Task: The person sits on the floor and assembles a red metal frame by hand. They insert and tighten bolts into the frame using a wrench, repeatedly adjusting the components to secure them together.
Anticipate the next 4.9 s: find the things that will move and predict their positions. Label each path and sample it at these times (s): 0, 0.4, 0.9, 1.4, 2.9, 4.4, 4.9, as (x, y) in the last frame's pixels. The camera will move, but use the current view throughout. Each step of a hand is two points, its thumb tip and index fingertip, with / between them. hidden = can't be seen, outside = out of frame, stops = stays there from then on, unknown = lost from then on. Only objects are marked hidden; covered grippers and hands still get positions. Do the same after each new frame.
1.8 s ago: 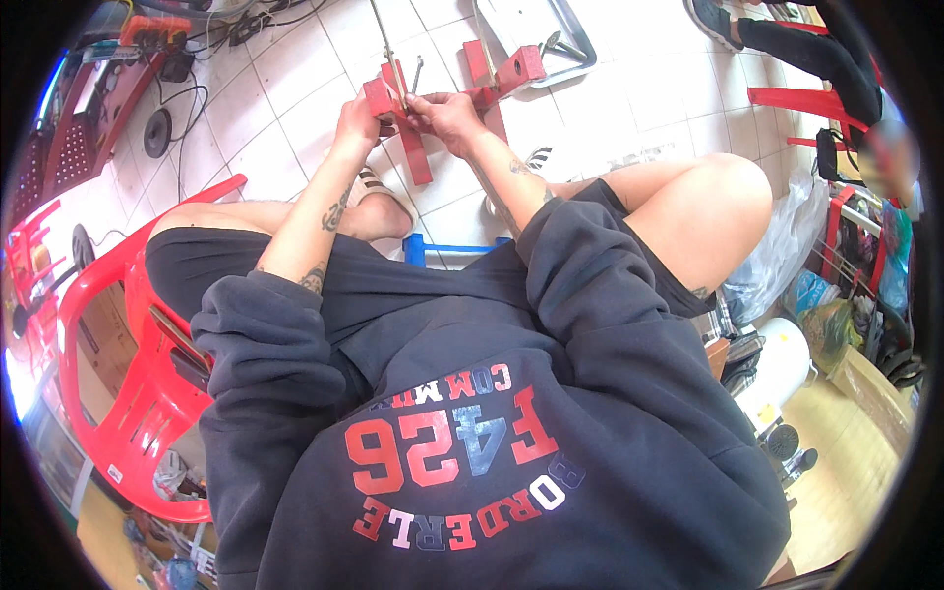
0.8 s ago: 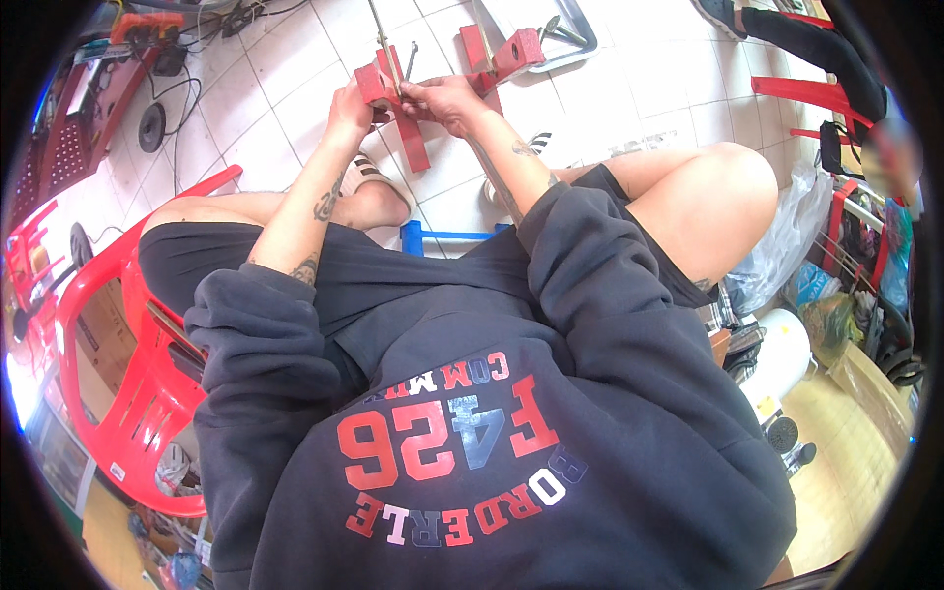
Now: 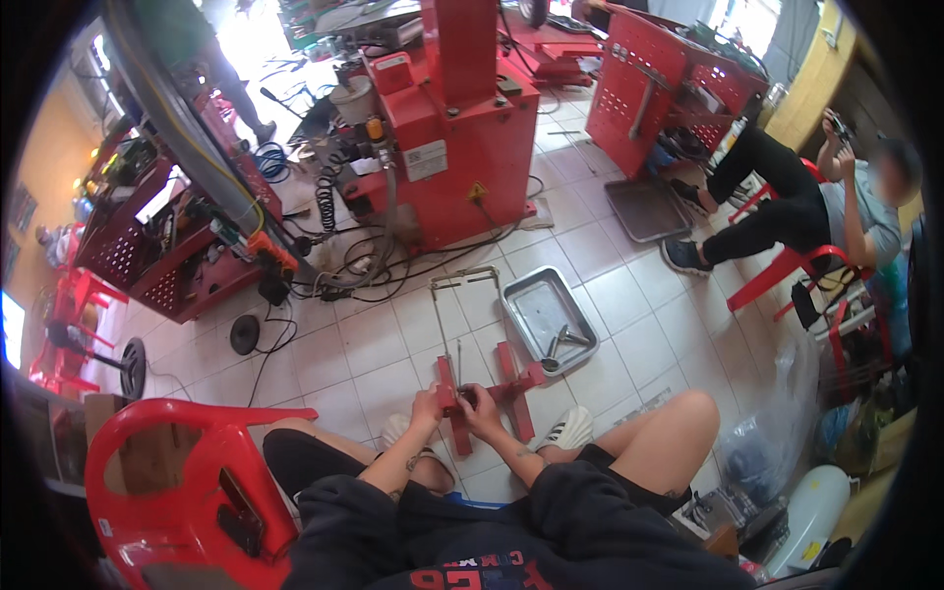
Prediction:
silver combination wrench: (465, 395) (476, 393) (478, 409) (474, 415) (472, 406) (468, 407) (465, 378)

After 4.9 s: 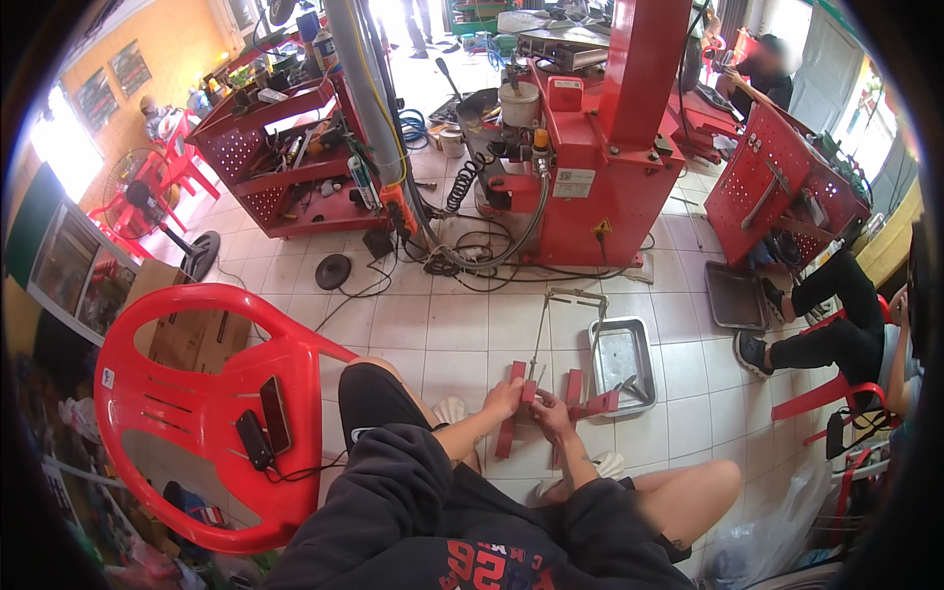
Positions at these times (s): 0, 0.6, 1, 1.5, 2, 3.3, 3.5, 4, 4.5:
silver combination wrench: (537, 385) (530, 416) (524, 426) (529, 422) (550, 412) (531, 401) (535, 403) (539, 404) hidden
right hand: (530, 399)/(530, 391) (535, 394)/(531, 401) (529, 402)/(528, 399) (531, 405)/(528, 404) (551, 399)/(546, 401) (529, 393)/(527, 405) (529, 395)/(530, 402) (532, 400)/(533, 403) (526, 402)/(529, 402)

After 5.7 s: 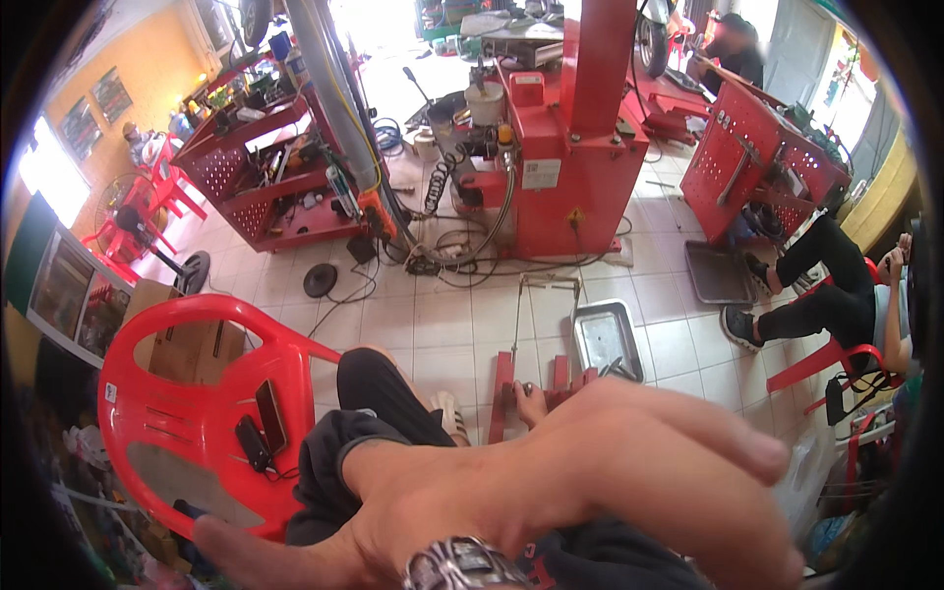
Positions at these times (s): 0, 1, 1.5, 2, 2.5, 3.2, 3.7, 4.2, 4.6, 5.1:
silver combination wrench: (528, 391) (519, 392) (512, 390) (515, 392) (513, 388) (514, 392) (522, 396) (523, 399) (534, 403) (532, 411)
left hand: (469, 583)/outside (507, 364)/(510, 380) (498, 363)/(503, 377) (484, 379)/(490, 384) (478, 388)/(483, 386) (487, 386)/(491, 386) (503, 390)/(504, 391) (509, 387)/(502, 390) (507, 384)/(502, 388) (501, 389)/(492, 392)

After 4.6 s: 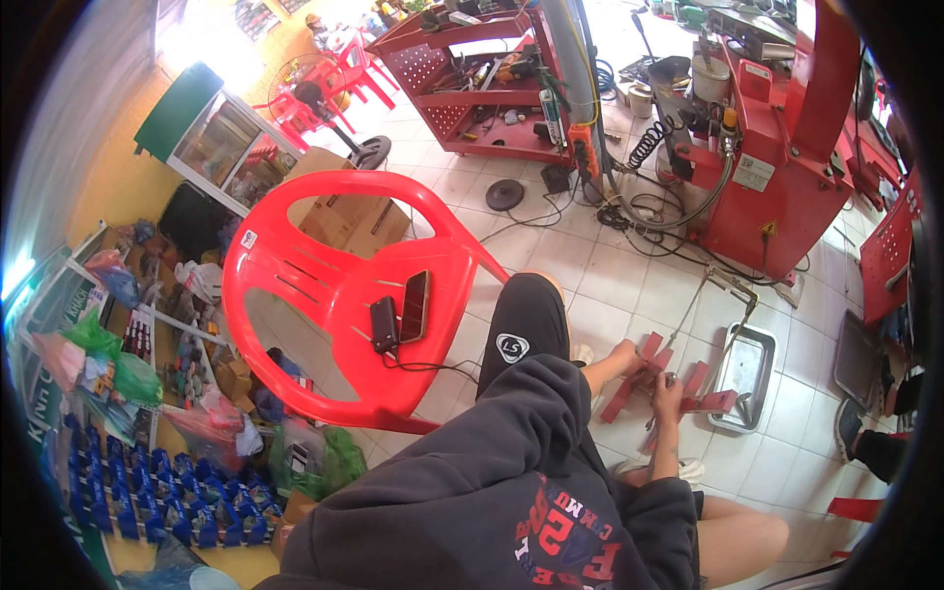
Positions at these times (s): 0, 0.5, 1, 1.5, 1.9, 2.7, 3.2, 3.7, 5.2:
left hand: (648, 365)/(641, 366) (640, 367)/(629, 366) (641, 366)/(635, 368) (637, 363)/(637, 365) (638, 365)/(637, 367) (641, 365)/(635, 368) (640, 365)/(633, 366) (638, 366)/(639, 368) (629, 367)/(630, 370)
right hand: (661, 371)/(656, 379) (654, 372)/(654, 372) (655, 371)/(651, 371) (655, 372)/(650, 374) (657, 372)/(651, 372) (655, 380)/(654, 373) (656, 380)/(653, 380) (650, 389)/(645, 378) (656, 383)/(651, 388)

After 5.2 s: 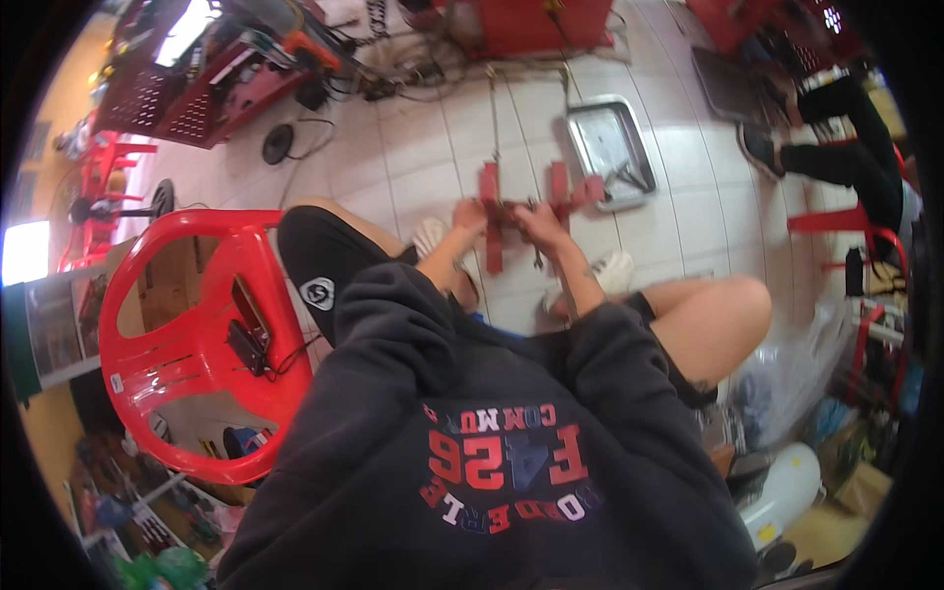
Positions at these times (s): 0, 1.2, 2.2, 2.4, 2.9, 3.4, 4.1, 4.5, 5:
silver combination wrench: (534, 233) (606, 244) (514, 239) (523, 229) (529, 230) (524, 235) (512, 233) (522, 212) (518, 212)
right hand: (518, 208)/(516, 216) (610, 214)/(603, 221) (509, 219)/(506, 217) (514, 209)/(509, 215) (538, 201)/(529, 211) (516, 206)/(514, 218) (503, 221)/(496, 209) (510, 193)/(506, 202) (504, 194)/(507, 205)

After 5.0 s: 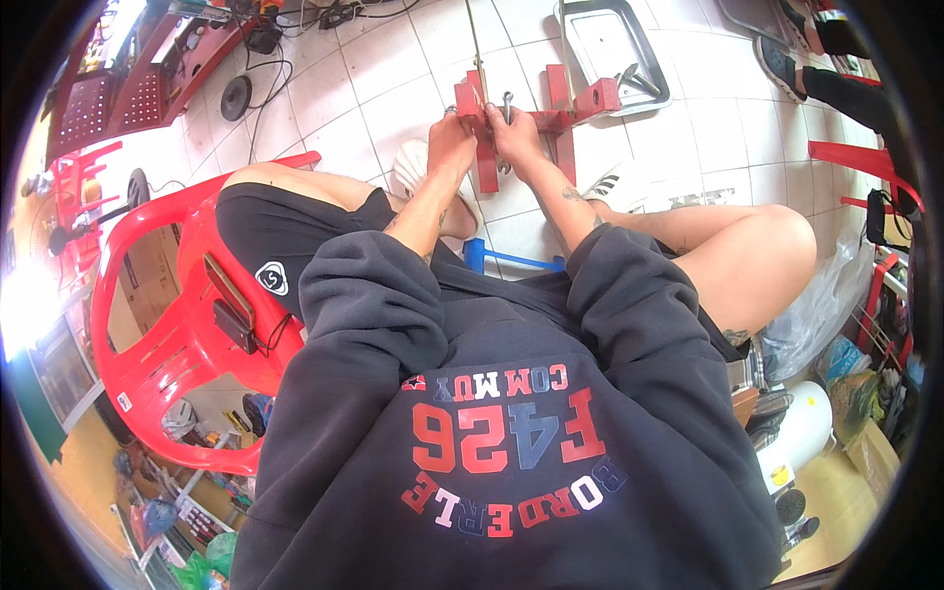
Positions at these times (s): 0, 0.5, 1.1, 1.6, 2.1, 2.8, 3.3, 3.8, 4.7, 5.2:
silver combination wrench: (507, 127) (504, 123) (524, 62) (686, 29) (655, 124) (519, 150) (506, 155) (505, 135) (498, 131) (495, 137)
long metal bolt: hidden hidden (428, 45) (644, 6) (633, 106) (501, 146) hidden hidden hidden hidden
left hand: (465, 120)/(471, 126) (462, 118)/(466, 125) (411, 49)/(425, 67) (432, 34)/(444, 43) (468, 104)/(477, 112) (486, 138)/(486, 129) (496, 123)/(489, 130) (496, 120)/(487, 127) (488, 130)/(483, 125) (489, 129)/(482, 126)
right hand: (488, 108)/(493, 120) (489, 108)/(491, 121) (494, 52)/(497, 62) (649, 15)/(643, 20) (644, 107)/(643, 119) (505, 147)/(499, 127) (485, 139)/(482, 126) (492, 132)/(485, 119) (494, 133)/(489, 115) (492, 139)/(492, 122)

